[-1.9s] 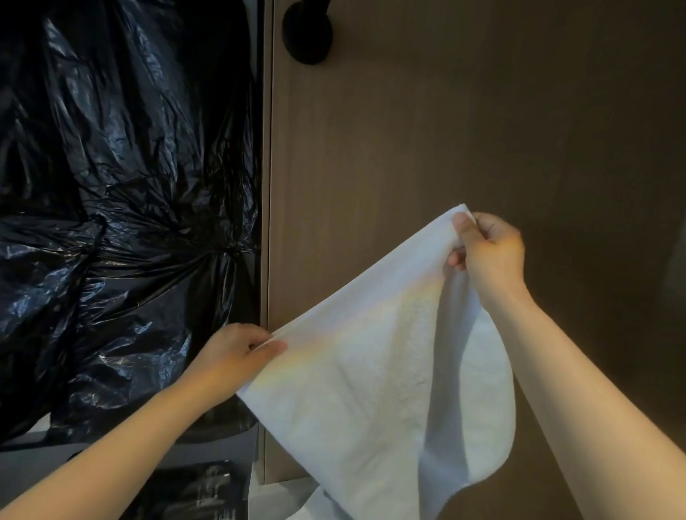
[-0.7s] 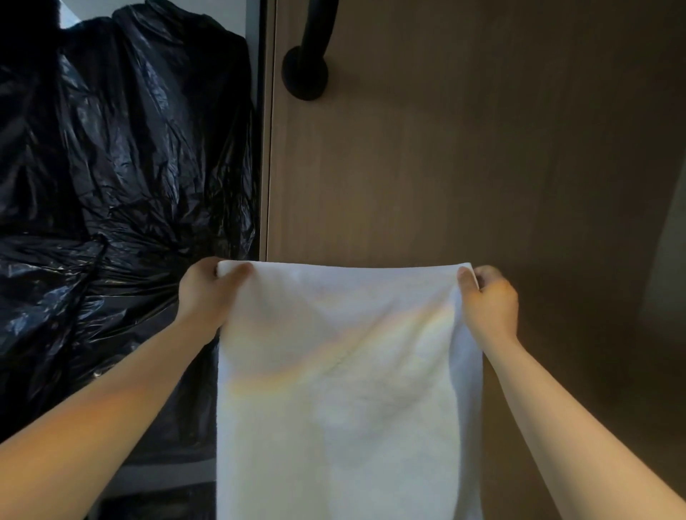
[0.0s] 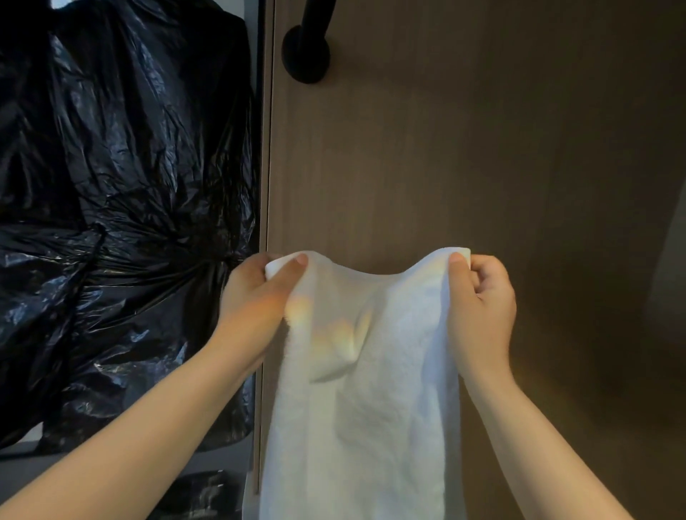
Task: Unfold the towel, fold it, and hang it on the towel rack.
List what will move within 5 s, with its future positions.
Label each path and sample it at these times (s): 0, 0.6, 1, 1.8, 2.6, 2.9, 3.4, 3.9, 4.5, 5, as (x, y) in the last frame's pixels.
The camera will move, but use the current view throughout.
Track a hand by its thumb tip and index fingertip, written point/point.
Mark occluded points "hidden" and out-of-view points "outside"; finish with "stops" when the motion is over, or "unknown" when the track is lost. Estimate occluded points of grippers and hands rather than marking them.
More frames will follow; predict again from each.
white hand towel: (364, 413) outside outside outside outside outside outside outside (306, 488) (299, 494)
left hand: (298, 256)/(300, 264) (312, 417)/(316, 412) (306, 439)/(305, 424) (287, 454)/(306, 450) (264, 432)/(269, 416) (259, 419)/(263, 404) (262, 425)/(263, 412) (257, 390)/(260, 382) (256, 358)/(262, 350) (304, 355)/(305, 345)
right hand: (459, 256)/(455, 281) (354, 405)/(360, 414) (329, 448)/(326, 431) (315, 446)/(306, 462) (358, 459)/(362, 482) (367, 443)/(377, 480) (351, 490)/(349, 514) (372, 443)/(382, 450) (390, 356)/(393, 340) (352, 372)/(353, 342)

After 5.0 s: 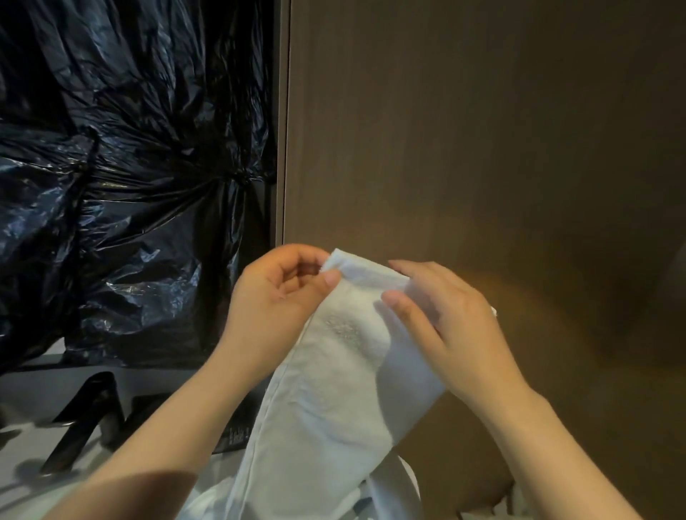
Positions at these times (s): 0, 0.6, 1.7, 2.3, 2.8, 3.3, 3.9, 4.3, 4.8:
white hand towel: (332, 407) (327, 421) outside outside outside outside outside outside outside
left hand: (335, 274)/(335, 264) (313, 356)/(317, 345) outside/(312, 515) outside (244, 514)/(223, 497) outside outside outside outside
right hand: (389, 292)/(386, 263) (376, 244)/(375, 276) (465, 472)/(461, 501) (453, 507)/outside (379, 502)/(374, 485) outside/(307, 509) outside/(310, 502) (282, 514)/(283, 503) (276, 513)/(274, 511)

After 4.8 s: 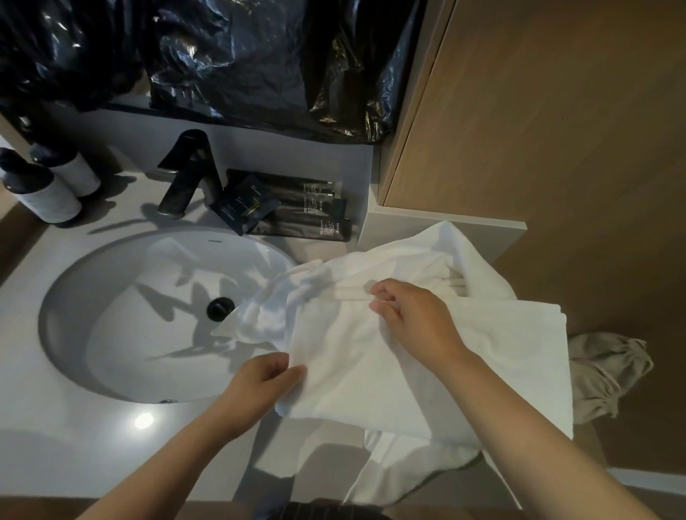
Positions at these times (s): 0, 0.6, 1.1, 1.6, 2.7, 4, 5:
white hand towel: (413, 370) (409, 373) (414, 367) (415, 371) (440, 375) (427, 374) (460, 251)
left hand: (302, 363)/(288, 387) (303, 348)/(293, 376) (318, 324)/(299, 303) (379, 308)/(373, 278) (450, 307)/(451, 300) (414, 317)/(397, 291) (446, 227)/(432, 229)
right hand: (374, 298)/(371, 297) (369, 297)/(368, 298) (426, 309)/(425, 300) (482, 326)/(484, 289) (525, 308)/(534, 311) (492, 315)/(492, 291) (592, 216)/(598, 207)

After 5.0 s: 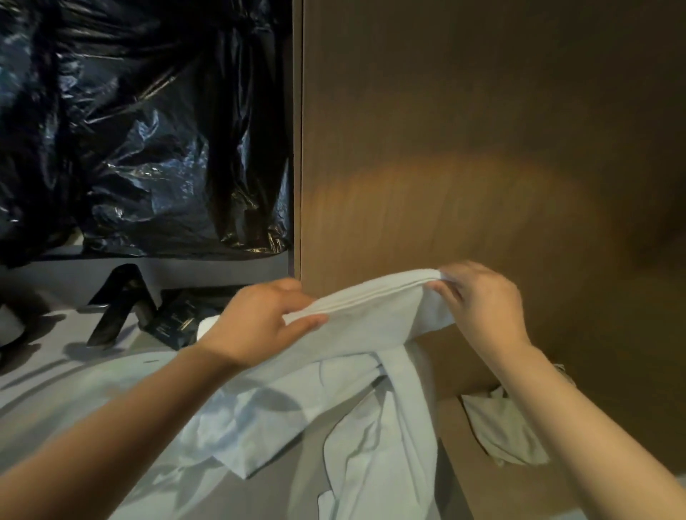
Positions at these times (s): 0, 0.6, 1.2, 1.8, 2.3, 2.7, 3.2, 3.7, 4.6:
white hand towel: (348, 327) (369, 366) (361, 423) (374, 439) (354, 434) (399, 441) outside hidden outside
left hand: (323, 314)/(323, 315) (349, 420)/(353, 410) (353, 519)/(358, 499) (409, 375)/(401, 340) (410, 351)/(390, 352) (444, 336)/(421, 341) unknown
right hand: (432, 282)/(437, 274) (454, 390)/(448, 368) (474, 443)/(463, 432) (465, 457)/(452, 461) (456, 466)/(443, 471) (532, 491)/outside unknown

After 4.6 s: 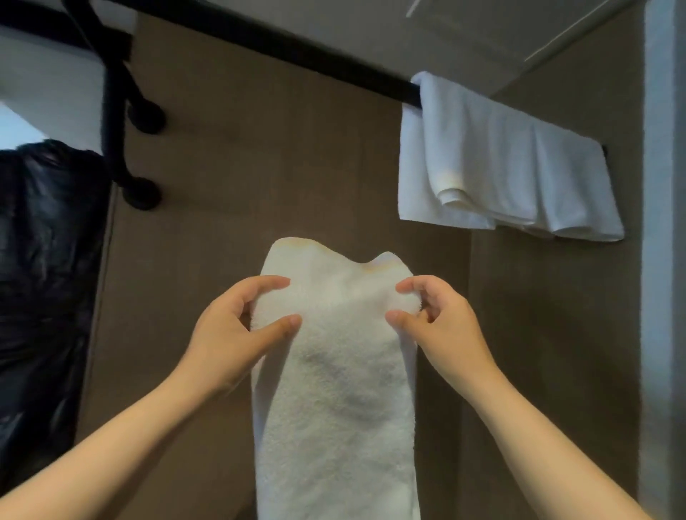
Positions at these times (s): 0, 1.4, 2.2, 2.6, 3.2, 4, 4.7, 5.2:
white hand towel: (334, 397) (349, 201) (345, 208) (346, 201) (339, 192) (349, 136) (351, 136) (342, 114)
left hand: (301, 319)/(289, 282) (335, 55)/(312, 22) (323, 32)/(281, 31) (317, 89)/(301, 110) (312, 69)/(303, 82) outside (343, 100)/(264, 29) (327, 101)/(294, 95)
right hand: (390, 308)/(397, 289) (406, 88)/(417, 49) (391, 46)/(392, 76) (393, 46)/(398, 74) (402, 105)/(402, 126) (431, 41)/(416, 59) (391, 132)/(410, 126) (407, 115)/(405, 114)

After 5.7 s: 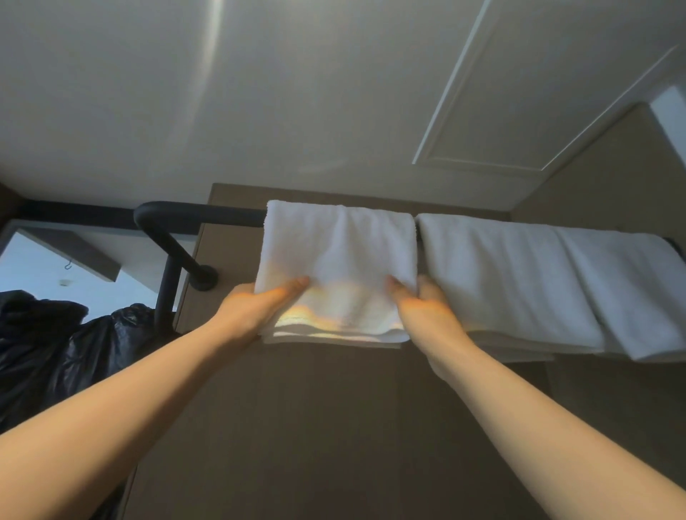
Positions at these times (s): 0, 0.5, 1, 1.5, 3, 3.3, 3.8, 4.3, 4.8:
white hand towel: (339, 270) (336, 274) (336, 275) (339, 273) (349, 281) (350, 278) (351, 276) (347, 315) hidden
left hand: (308, 279)/(301, 295) (299, 294)/(295, 314) (298, 302)/(288, 313) (303, 251)/(287, 271) (317, 272)/(311, 285) (314, 288)/(311, 298) (312, 319)/(302, 320) outside outside
right hand: (390, 275)/(390, 278) (392, 296)/(392, 323) (380, 293)/(389, 308) (396, 314)/(406, 313) (342, 248)/(361, 205) (347, 306)/(355, 259) (350, 359)/(360, 308) outside outside

